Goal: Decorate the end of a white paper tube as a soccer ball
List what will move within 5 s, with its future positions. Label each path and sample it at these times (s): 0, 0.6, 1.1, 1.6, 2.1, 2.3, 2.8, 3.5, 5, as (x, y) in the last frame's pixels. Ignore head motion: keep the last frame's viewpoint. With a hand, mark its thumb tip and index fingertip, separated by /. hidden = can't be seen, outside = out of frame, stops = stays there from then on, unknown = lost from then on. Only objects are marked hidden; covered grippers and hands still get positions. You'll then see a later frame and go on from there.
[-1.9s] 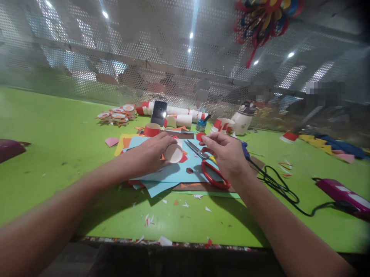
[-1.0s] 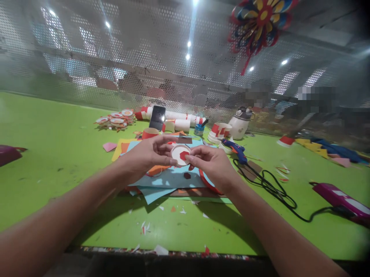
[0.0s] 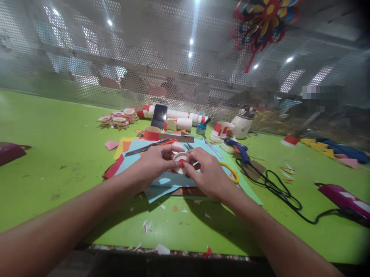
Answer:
left hand: (188, 165)/(188, 155) (182, 161)/(181, 148) (180, 160)/(181, 151) (181, 159)/(181, 151) (183, 159)/(181, 148) (184, 160)/(181, 152) (181, 157)/(184, 153) (184, 163)/(183, 152) (186, 165)/(184, 150)
right hand: (184, 163)/(188, 169) (186, 156)/(188, 149) (186, 158)/(183, 157) (185, 159)/(185, 150) (182, 165)/(181, 157) (185, 165)/(180, 160) (186, 163)/(180, 161) (186, 165)/(181, 164) (184, 163)/(185, 147)

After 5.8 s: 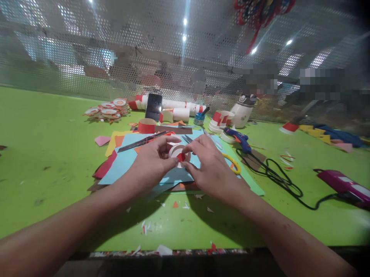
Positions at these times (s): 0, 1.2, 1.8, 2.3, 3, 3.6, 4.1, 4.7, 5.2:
white round paper tube end: (179, 156) (177, 156) (165, 164) (165, 164) (165, 164) hidden hidden hidden hidden
small red paper hexagon: (181, 157) hidden (185, 155) (175, 146) (170, 134) (172, 137) (176, 140) stops
scissors with red and yellow handles: (227, 163) (227, 163) (227, 163) (227, 163) (210, 161) (231, 160) (218, 173) (216, 175) (214, 175)
left hand: (187, 159)/(182, 143) (178, 161)/(182, 147) (186, 149)/(186, 156) (182, 143)/(174, 148) (176, 131)/(175, 141) (179, 133)/(178, 147) (182, 138)/(180, 151) stops
right hand: (185, 161)/(184, 158) (185, 160)/(185, 164) (183, 159)/(183, 142) (192, 144)/(190, 143) (218, 170)/(208, 151) (216, 167)/(213, 154) (219, 190)/(194, 168) (214, 195)/(192, 172) (210, 191)/(189, 169)

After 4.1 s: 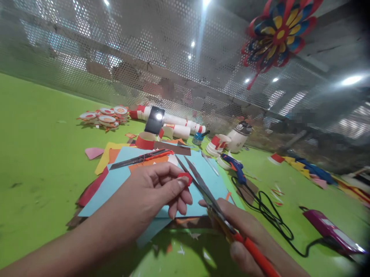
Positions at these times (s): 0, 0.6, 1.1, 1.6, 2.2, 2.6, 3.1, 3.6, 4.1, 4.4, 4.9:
scissors with red and yellow handles: (225, 223) (224, 227) (223, 228) (223, 228) (223, 228) (222, 228) (227, 227) (224, 229) stops
right hand: (231, 253)/(199, 210) (226, 262)/(197, 215) (223, 255)/(195, 214) (223, 257)/(196, 218) (221, 251)/(196, 222) (219, 251)/(198, 224) (226, 251)/(200, 216) (221, 253)/(201, 226) (223, 252)/(200, 223) (224, 255)/(198, 223) (223, 255)/(200, 226)

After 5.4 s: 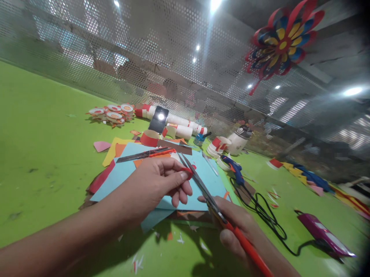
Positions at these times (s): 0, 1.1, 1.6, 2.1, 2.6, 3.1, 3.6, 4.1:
small red paper hexagon: (187, 173) (187, 173) (187, 174) (187, 171) (189, 170) (192, 172) (194, 172) (193, 168)
scissors with red and yellow handles: (222, 219) (223, 219) (223, 218) (216, 196) (211, 191) (215, 201) stops
left hand: (194, 173)/(191, 183) (195, 173)/(192, 186) (195, 173)/(191, 188) (195, 172)/(193, 178) (194, 168)/(188, 170) (198, 174)/(188, 176) (199, 186)/(197, 187) (197, 172)/(199, 187)
right hand: (220, 238)/(197, 214) (219, 235)/(197, 212) (217, 232)/(196, 213) (209, 196)/(208, 185) (212, 192)/(209, 182) (203, 176)/(199, 179) (196, 174)/(199, 180) (206, 169)/(201, 174)

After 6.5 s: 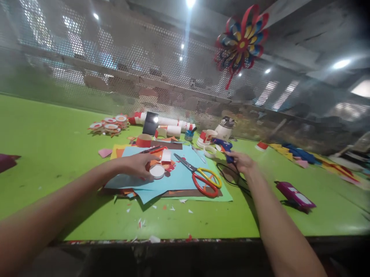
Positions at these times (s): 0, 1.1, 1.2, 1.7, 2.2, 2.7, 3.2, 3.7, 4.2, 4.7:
white round paper tube end: (157, 172) (163, 176) (163, 177) (163, 178) stops
blue hot glue gun: hidden (203, 158) (202, 160) (197, 165) (194, 170) stops

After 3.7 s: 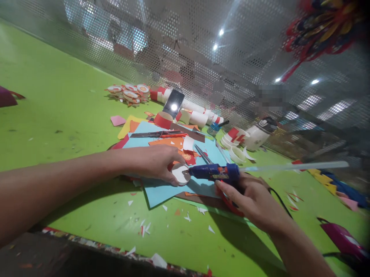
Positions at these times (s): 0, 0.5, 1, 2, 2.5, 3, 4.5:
right hand: (218, 181)/(229, 199) (218, 182)/(231, 200) (217, 182)/(223, 200) (217, 176)/(215, 184) (217, 175)/(217, 187) (216, 177)/(220, 194) (218, 178)/(224, 196)

